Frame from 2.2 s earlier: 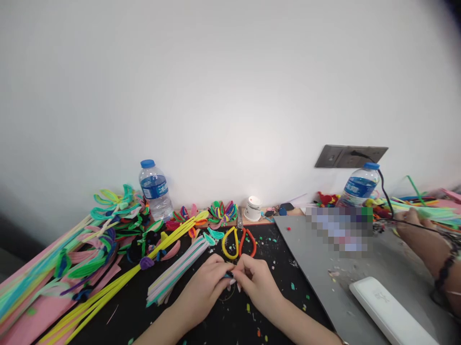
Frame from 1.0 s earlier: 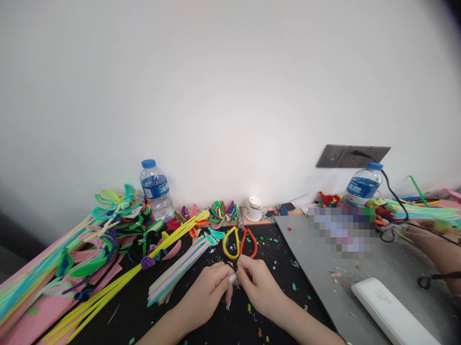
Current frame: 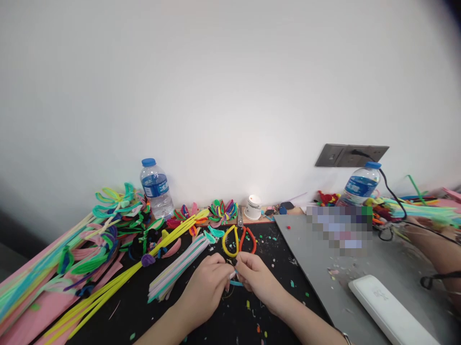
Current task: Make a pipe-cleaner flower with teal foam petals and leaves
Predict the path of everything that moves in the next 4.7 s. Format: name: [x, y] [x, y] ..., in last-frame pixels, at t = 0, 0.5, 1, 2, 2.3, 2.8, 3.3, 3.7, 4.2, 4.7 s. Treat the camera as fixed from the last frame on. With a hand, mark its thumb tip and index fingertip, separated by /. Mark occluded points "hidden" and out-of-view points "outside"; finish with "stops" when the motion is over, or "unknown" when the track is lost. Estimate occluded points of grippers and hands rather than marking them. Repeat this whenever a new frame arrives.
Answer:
small folded blue pipe cleaner: [235, 278] [234, 274] [220, 299] [233, 270] [233, 271] [234, 277] [237, 271] [235, 270] [234, 277] [233, 269]
left hand: [226, 273]/[227, 291] [236, 271]/[232, 297] [237, 281]/[233, 299] [227, 269]/[229, 288] [232, 269]/[230, 293] [237, 277]/[234, 294] [237, 272]/[234, 297] [230, 268]/[231, 289] [237, 274]/[234, 294] [232, 264]/[233, 277]
right hand: [233, 263]/[243, 273] [232, 264]/[241, 276] [237, 277]/[244, 293] [233, 261]/[242, 272] [233, 262]/[241, 271] [238, 274]/[245, 288] [239, 262]/[244, 279] [233, 261]/[242, 275] [236, 271]/[243, 285] [240, 259]/[242, 274]

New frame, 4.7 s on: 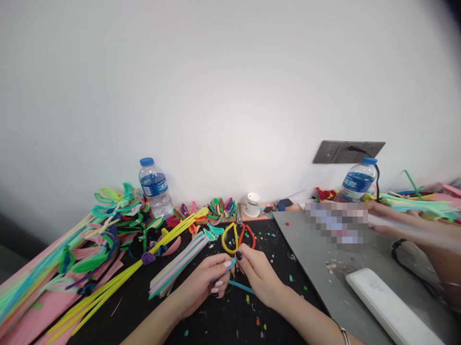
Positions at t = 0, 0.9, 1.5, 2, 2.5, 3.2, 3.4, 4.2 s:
scissors with yellow and orange handles: [239, 233] [239, 233] [243, 235] [256, 235] [250, 238] [240, 256] stops
small folded blue pipe cleaner: [232, 265] [216, 241] [217, 243] [217, 241] [213, 240] stops
left hand: [232, 260]/[232, 272] [218, 245]/[220, 253] [218, 246]/[222, 251] [217, 244]/[221, 250] [213, 242]/[218, 243] [209, 242]/[211, 252] [211, 243]/[212, 255] [213, 245]/[213, 257]
right hand: [239, 255]/[242, 269] [248, 246]/[244, 245] [254, 244]/[252, 235] [262, 240]/[266, 238] [250, 243]/[257, 241] [237, 264]/[246, 253] [237, 265]/[247, 256] [248, 263]/[249, 262]

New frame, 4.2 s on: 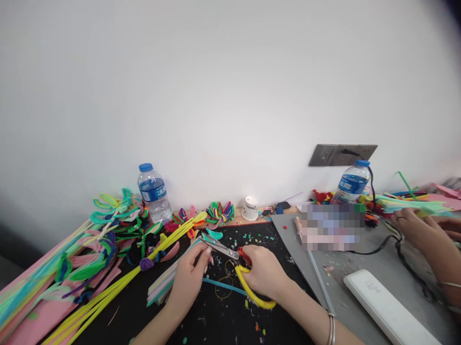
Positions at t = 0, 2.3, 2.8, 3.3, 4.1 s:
scissors with yellow and orange handles: [241, 263] [257, 242] stops
small folded blue pipe cleaner: [210, 247] hidden hidden [239, 267] [240, 270]

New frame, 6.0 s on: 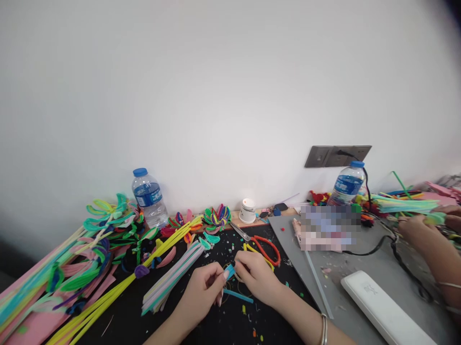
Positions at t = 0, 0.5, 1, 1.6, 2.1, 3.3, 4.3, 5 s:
small folded blue pipe cleaner: [229, 271] [232, 252] hidden hidden hidden hidden hidden hidden
lilac pipe cleaner: hidden hidden hidden [193, 252] [189, 242] [193, 258] [222, 295] [226, 297]
lilac pipe cleaner: hidden hidden hidden hidden [186, 245] [191, 260] [216, 286] [224, 299]
left hand: [228, 271]/[221, 288] [204, 252]/[207, 247] [189, 255]/[190, 258] [188, 259]/[190, 262] [186, 244]/[189, 244] [206, 239]/[209, 241] [228, 266]/[230, 275] [233, 276]/[231, 295]
right hand: [237, 261]/[246, 272] [243, 246]/[247, 259] [241, 251]/[235, 245] [239, 252]/[233, 251] [240, 252]/[233, 251] [237, 257]/[231, 255] [234, 255]/[241, 262] [233, 263]/[239, 269]

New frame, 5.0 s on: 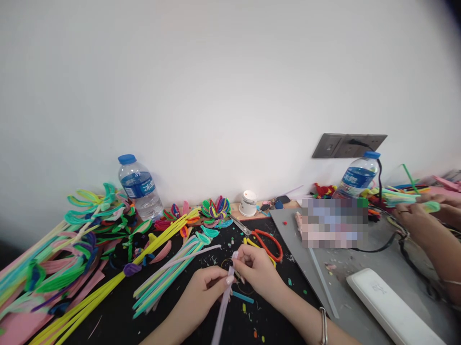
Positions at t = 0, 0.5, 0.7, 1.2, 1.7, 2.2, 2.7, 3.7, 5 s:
lilac pipe cleaner: [225, 297] [227, 300] [227, 302] [220, 315] [217, 316] [223, 308] [221, 255] [216, 272] [228, 278]
lilac pipe cleaner: [223, 299] [223, 305] [223, 307] [216, 318] [213, 319] [219, 312] [218, 290] stops
left hand: [233, 275]/[231, 294] [233, 277]/[232, 296] [233, 279]/[231, 298] [237, 279]/[235, 303] [236, 282]/[233, 308] [232, 275]/[234, 294] [215, 264]/[216, 244] [214, 258]/[217, 274] [224, 280]/[221, 296]
right hand: [233, 261]/[239, 267] [231, 264]/[239, 270] [233, 263]/[237, 265] [232, 266]/[237, 276] [229, 267]/[242, 280] [232, 260]/[240, 268] [250, 234]/[254, 248] [232, 254]/[237, 259] [232, 257]/[237, 262]

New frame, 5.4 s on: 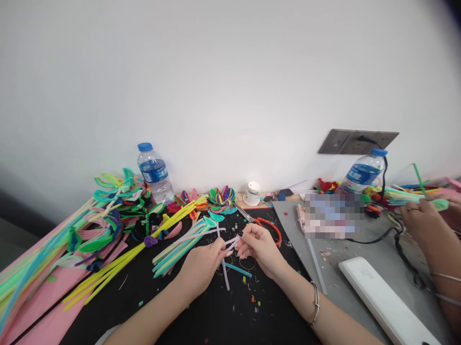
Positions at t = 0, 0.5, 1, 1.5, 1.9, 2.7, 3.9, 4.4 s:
straight blue pipe cleaner: [236, 268] [236, 268] [236, 268] [220, 239] [227, 245] [227, 245] [230, 250] [236, 258]
lilac pipe cleaner: [232, 244] [225, 240] [209, 243] [207, 229] [213, 234] [212, 230] [201, 228] [218, 238]
lilac pipe cleaner: [223, 263] [223, 263] [222, 252] [220, 230] [228, 241] [225, 229] [214, 237] [215, 233]
left hand: [225, 249]/[223, 255] [221, 238]/[223, 243] [204, 226]/[207, 236] [206, 224]/[213, 226] [215, 229]/[219, 233] [216, 229]/[218, 232] [200, 223]/[206, 213] [222, 237]/[229, 233]
right hand: [241, 231]/[245, 237] [237, 235]/[242, 245] [229, 267]/[229, 263] [238, 244]/[232, 241] [240, 244]/[235, 246] [243, 243]/[238, 243] [237, 246]/[230, 249] [239, 241]/[234, 244]

